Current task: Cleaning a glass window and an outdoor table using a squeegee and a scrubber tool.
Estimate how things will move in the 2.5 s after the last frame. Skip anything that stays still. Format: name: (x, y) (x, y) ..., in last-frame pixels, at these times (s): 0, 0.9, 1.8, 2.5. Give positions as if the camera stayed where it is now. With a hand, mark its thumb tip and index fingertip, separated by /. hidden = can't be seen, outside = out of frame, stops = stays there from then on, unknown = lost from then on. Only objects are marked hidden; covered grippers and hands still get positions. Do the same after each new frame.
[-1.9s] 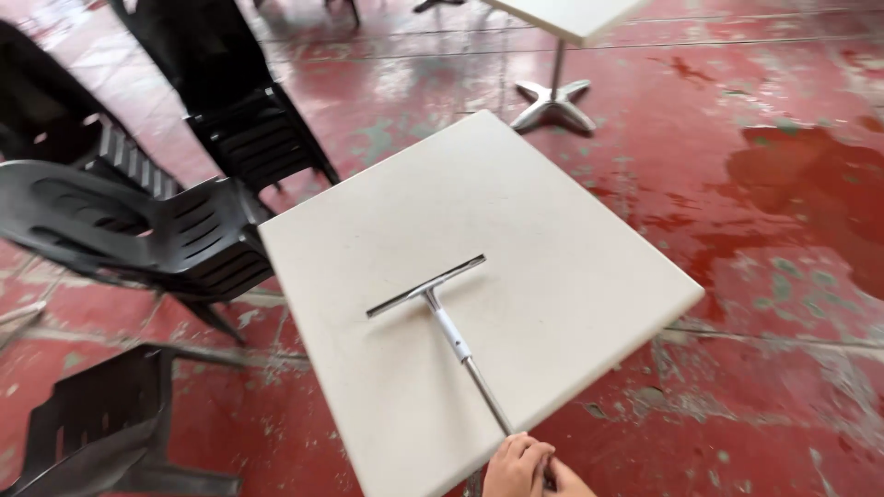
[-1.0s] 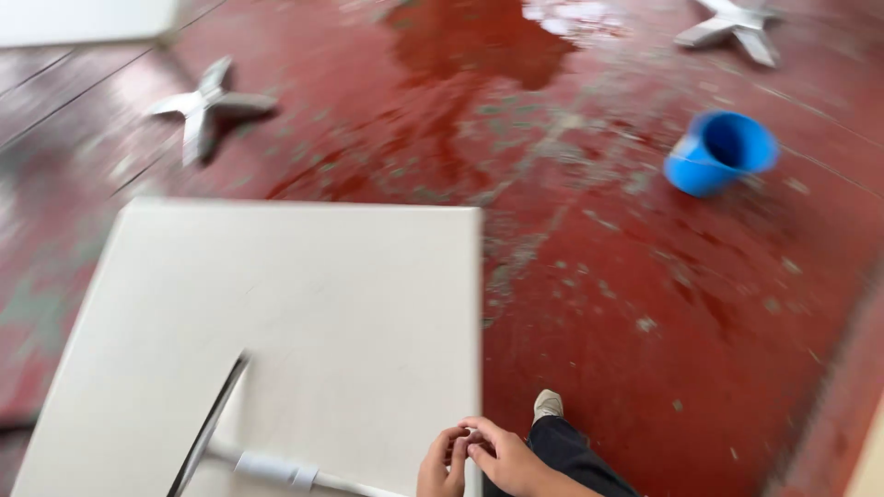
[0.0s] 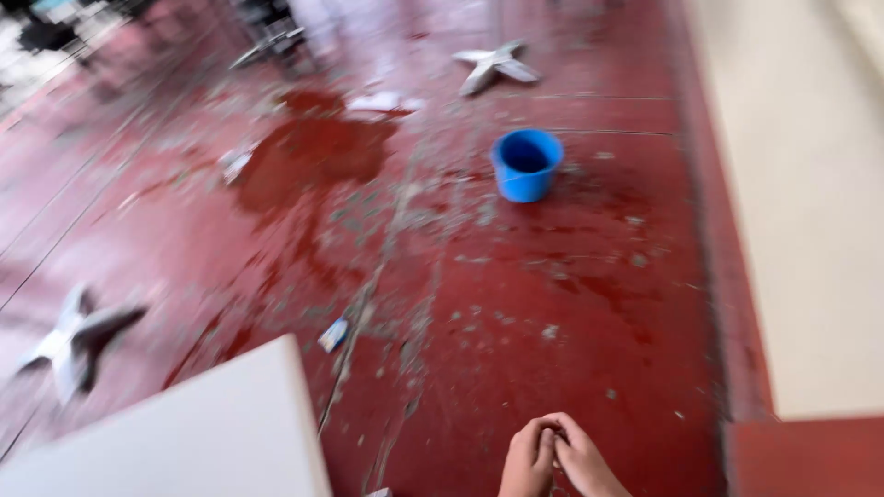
white squeegee with metal handle: hidden outside (527, 274) (773, 410)
left hand: (548, 433)/(555, 424) outside (536, 330)/(533, 329) (715, 454)/(701, 441)
right hand: (551, 435)/(540, 428) outside (543, 388)/(542, 386) outside

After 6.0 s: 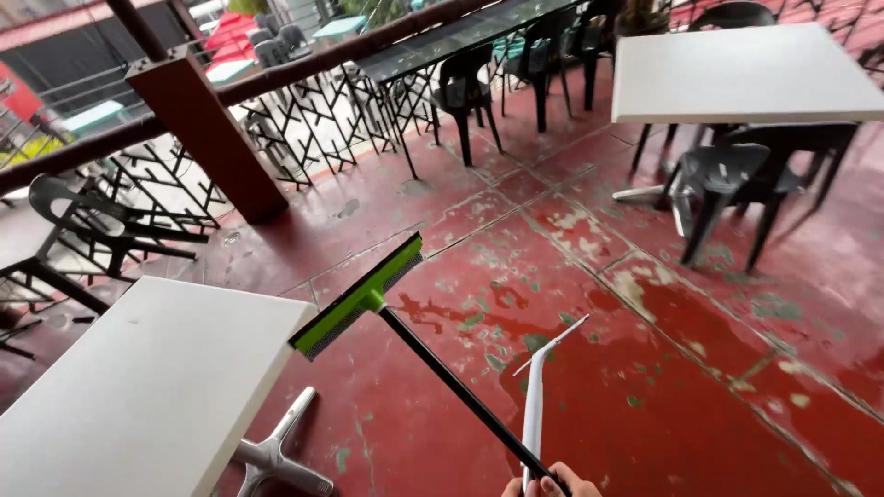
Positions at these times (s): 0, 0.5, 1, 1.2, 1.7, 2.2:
white squeegee with metal handle: hidden hidden (423, 228) (414, 210) (371, 180) (342, 128)
green scrubber with long black handle: (449, 380) (417, 277) (401, 223) (395, 193) (363, 164) (331, 114)

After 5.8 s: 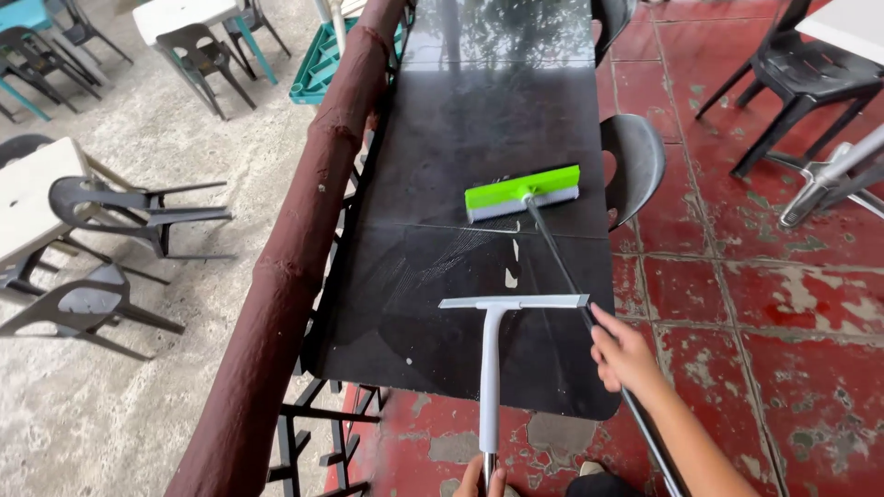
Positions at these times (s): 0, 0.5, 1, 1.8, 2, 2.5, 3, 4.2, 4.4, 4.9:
white squeegee with metal handle: (489, 393) (515, 379) (535, 359) (534, 452) outside outside (540, 367) (576, 103) (574, 69) (570, 20)
green scrubber with long black handle: (569, 280) (575, 302) (570, 285) (575, 430) outside outside (581, 356) (606, 67) (602, 35) outside
left hand: (498, 466)/(489, 452) (513, 453)/(504, 436) (533, 428)/(525, 415) outside/(502, 491) outside outside (522, 433)/(510, 401) (587, 138)/(568, 133) (586, 97)/(567, 97) (595, 40)/(576, 46)
right hand: (594, 334)/(593, 308) (599, 364)/(598, 336) (587, 344)/(588, 318) outside/(594, 482) outside outside (586, 424)/(592, 391) (626, 94)/(618, 88) (623, 58)/(616, 54) outside

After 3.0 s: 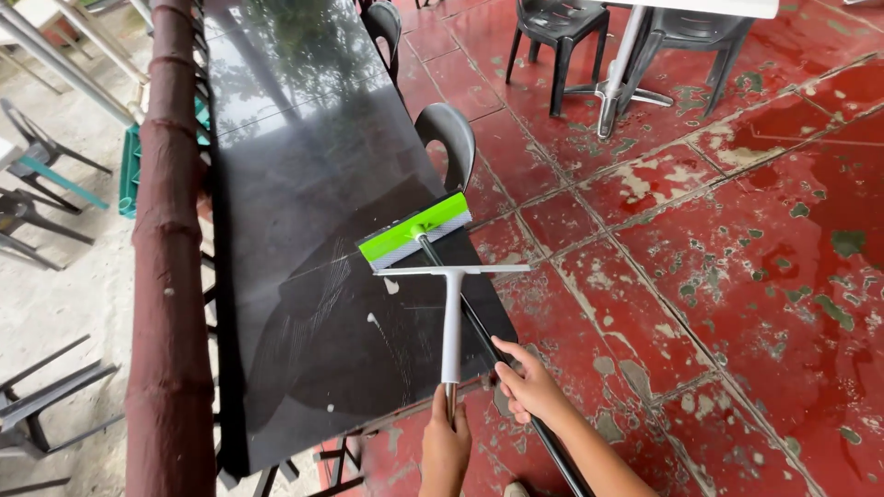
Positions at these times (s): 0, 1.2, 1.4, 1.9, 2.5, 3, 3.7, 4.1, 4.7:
white squeegee with metal handle: (452, 342) (389, 109) (375, 81) (354, 42) (373, 144) (415, 81) (392, 46) (327, 59) (385, 19)
green scrubber with long black handle: (471, 315) (395, 70) (381, 45) (350, 8) (365, 116) (415, 93) (391, 64) (329, 81) (378, 35)
left hand: (461, 406)/(441, 385) (411, 133)/(395, 136) (395, 101)/(380, 106) (382, 50)/(369, 61) (418, 136)/(403, 150) (454, 74)/(441, 89) (429, 46)/(414, 59) (362, 66)/(348, 76) (418, 29)/(402, 38)
right hand: (499, 368)/(494, 338) (420, 86)/(414, 83) (406, 58)/(400, 56) (372, 12)/(363, 15) (407, 97)/(392, 112) (452, 74)/(436, 87) (427, 53)/(413, 63) (362, 71)/(353, 81) (415, 25)/(406, 36)

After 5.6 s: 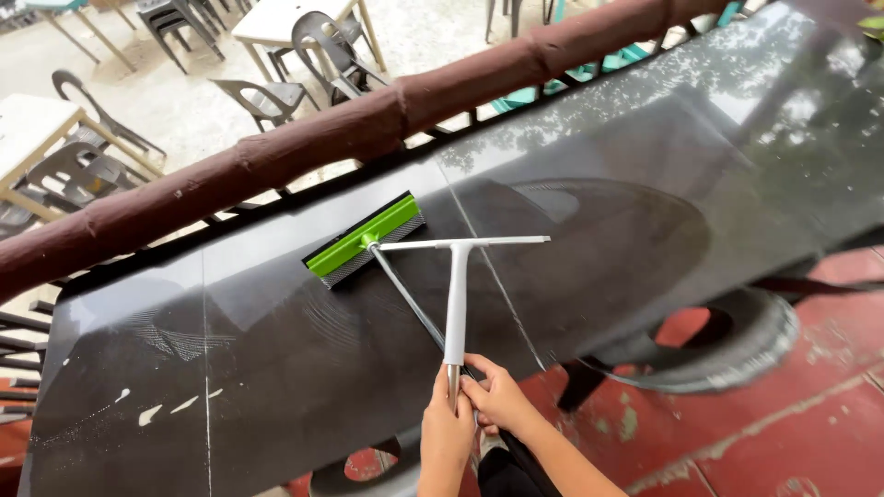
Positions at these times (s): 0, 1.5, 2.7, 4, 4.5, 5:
white squeegee with metal handle: (456, 320) (543, 385) (560, 375) (627, 392) (652, 422) (646, 431)
green scrubber with long black handle: (425, 320) (472, 402) (498, 384) (553, 259) (545, 274) (462, 286)
left hand: (461, 388)/(447, 359) (588, 454)/(546, 434) (599, 452)/(533, 426) (665, 487)/(612, 438) outside/(631, 484) outside
right hand: (463, 376)/(455, 355) (585, 442)/(559, 415) (557, 451)/(546, 432) (561, 332)/(561, 319) (609, 367)/(615, 340) (481, 343)/(484, 346)

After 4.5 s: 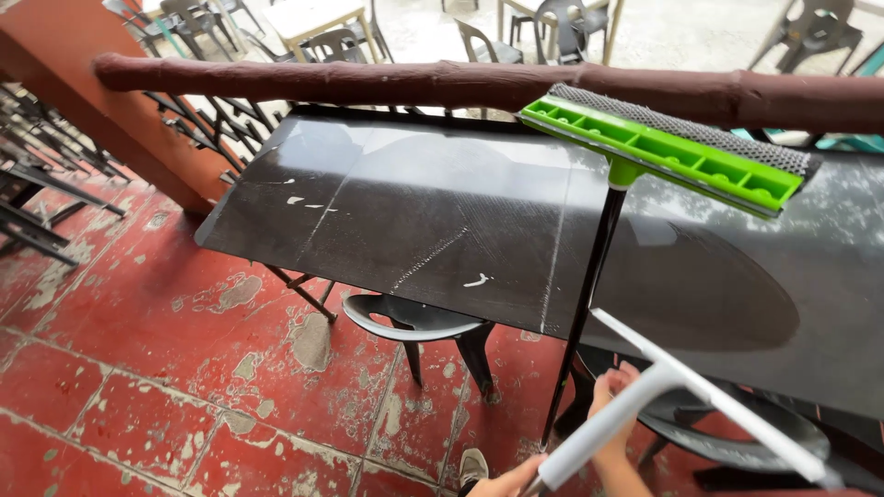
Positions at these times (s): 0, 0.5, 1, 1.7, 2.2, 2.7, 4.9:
white squeegee with metal handle: (597, 431) (574, 404) (520, 391) hidden hidden (535, 401) (545, 403)
green scrubber with long black handle: (594, 269) (520, 233) (538, 254) (543, 259) (527, 238) (531, 235) (513, 241)
left hand: (533, 475)/(546, 460) (484, 462)/(504, 426) (450, 426)/(465, 396) unknown
right hand: (595, 371)/(618, 359) (506, 282)/(507, 286) (496, 288)/(506, 278) (501, 303)/(515, 289) (500, 301)/(510, 289) (515, 294)/(516, 285) (485, 293)/(500, 270)

